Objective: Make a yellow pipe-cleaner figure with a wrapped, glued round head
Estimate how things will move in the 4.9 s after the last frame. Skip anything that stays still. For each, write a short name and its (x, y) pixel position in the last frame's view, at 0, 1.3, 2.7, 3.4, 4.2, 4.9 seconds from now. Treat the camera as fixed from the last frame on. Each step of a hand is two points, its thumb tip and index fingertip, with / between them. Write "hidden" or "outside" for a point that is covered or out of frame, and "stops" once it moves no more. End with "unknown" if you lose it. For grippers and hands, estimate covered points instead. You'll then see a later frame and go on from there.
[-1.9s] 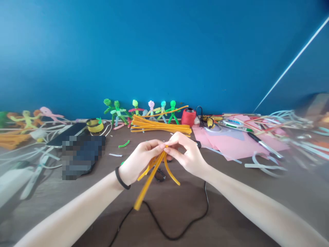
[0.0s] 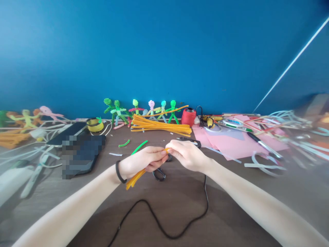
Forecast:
folded yellow pipe-cleaner bunch: (147, 167) (149, 167) (157, 166) (158, 162) (158, 161) (157, 164)
left hand: (170, 152)/(163, 162) (164, 153)/(158, 162) (168, 152)/(172, 164) (168, 150)/(168, 159) (168, 151)/(164, 160) (166, 151)/(170, 160)
right hand: (170, 151)/(167, 154) (168, 152)/(166, 154) (172, 142)/(173, 145) (168, 147)/(164, 144) (172, 142)/(175, 152) (172, 142)/(172, 150)

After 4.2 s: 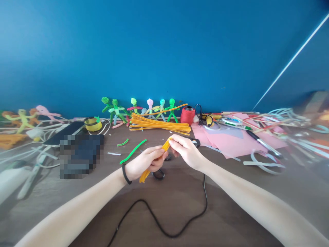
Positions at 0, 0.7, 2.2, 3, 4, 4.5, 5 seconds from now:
left hand: (166, 150)/(162, 159) (164, 150)/(168, 159) (166, 150)/(162, 159) (161, 145)/(160, 154) (160, 147)/(161, 152) stops
right hand: (170, 141)/(173, 150) (170, 140)/(171, 148) (166, 146)/(166, 150) (169, 143)/(161, 145) (165, 152)/(160, 151) (164, 151)/(160, 151) (162, 148)/(159, 151)

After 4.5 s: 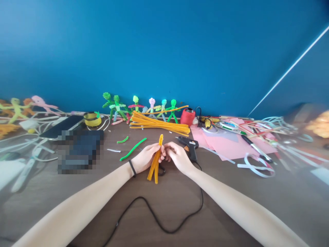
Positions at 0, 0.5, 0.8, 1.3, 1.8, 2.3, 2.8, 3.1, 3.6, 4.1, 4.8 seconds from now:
folded yellow pipe-cleaner bunch: (157, 158) (156, 158) (153, 156) stops
single yellow pipe cleaner: hidden hidden hidden hidden (160, 124) (180, 138) (181, 160) (178, 157) (179, 157) (185, 134) (191, 154)
left hand: (163, 146)/(164, 153) (163, 147)/(163, 152) (160, 145)/(159, 150) (156, 146)/(155, 150) (157, 146)/(155, 150) (157, 145)/(154, 151) (156, 145)/(154, 151) (157, 145)/(155, 150) (157, 142)/(159, 148) (157, 144)/(156, 146) (159, 144)/(156, 146)
right hand: (167, 150)/(163, 150) (165, 147)/(162, 149) (165, 151)/(161, 149) (160, 126)/(159, 125) (164, 122)/(161, 123) (177, 136)/(177, 139) (162, 140)/(162, 141) (160, 143)/(158, 143) (163, 141)/(162, 142) (174, 130)/(168, 127) (163, 145)/(163, 149)

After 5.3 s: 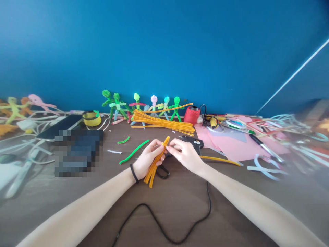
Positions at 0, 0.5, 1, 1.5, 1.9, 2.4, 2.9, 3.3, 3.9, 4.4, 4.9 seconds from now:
folded yellow pipe-cleaner bunch: (157, 161) (158, 160) (157, 161) (156, 160) (156, 162) (154, 162) (154, 165) (157, 170) (158, 173) (157, 168) (156, 166)
single yellow pipe cleaner: (203, 158) (203, 157) (204, 158) (204, 159) (204, 159) (204, 159) (204, 158) (204, 151) (200, 147) (206, 161) (202, 165)
left hand: (166, 147)/(163, 149) (167, 146)/(164, 150) (165, 144)/(163, 149) (164, 145)/(161, 148) (164, 146)/(164, 148) (165, 147)/(162, 150) (167, 152)/(165, 154) (174, 158)/(170, 161) (173, 157)/(168, 159) (165, 151)/(162, 153) (164, 149)/(161, 152)
right hand: (168, 148)/(170, 152) (168, 149)/(170, 154) (168, 150)/(170, 154) (168, 149)/(169, 153) (168, 149)/(169, 153) (167, 150)/(168, 153) (169, 152)/(168, 154) (172, 153)/(170, 158) (171, 154)/(172, 158) (168, 154)/(166, 159) (169, 154)/(162, 156)

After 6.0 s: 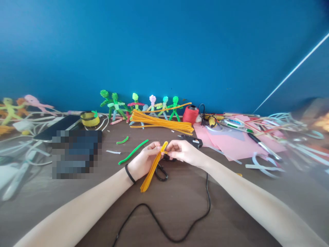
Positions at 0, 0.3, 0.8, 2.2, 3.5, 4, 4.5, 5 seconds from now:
single yellow pipe cleaner: (200, 162) (201, 162) (201, 162) (204, 163) (206, 166) stops
left hand: (163, 149)/(159, 149) (164, 151)/(162, 149) (164, 147)/(163, 149) (167, 150)/(166, 149) (169, 152)/(167, 150) (169, 150)/(167, 149) (170, 150)/(168, 150) (168, 148)/(166, 150)
right hand: (167, 154)/(167, 153) (167, 155)/(168, 155) (170, 153)/(170, 154) (169, 147)/(170, 149) (170, 151)/(172, 153) (169, 153)/(168, 152) stops

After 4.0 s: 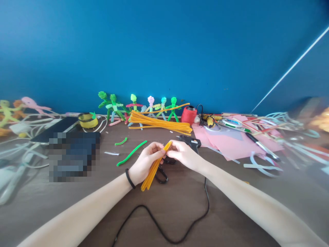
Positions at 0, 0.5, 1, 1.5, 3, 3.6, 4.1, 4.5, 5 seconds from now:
folded yellow pipe-cleaner bunch: (156, 164) (154, 167) (155, 166) (157, 166) (160, 168) (160, 168) (161, 168) (162, 168) (164, 168)
single yellow pipe cleaner: (203, 167) (204, 168) (203, 167) (202, 164) (201, 162) (198, 154) (198, 155) stops

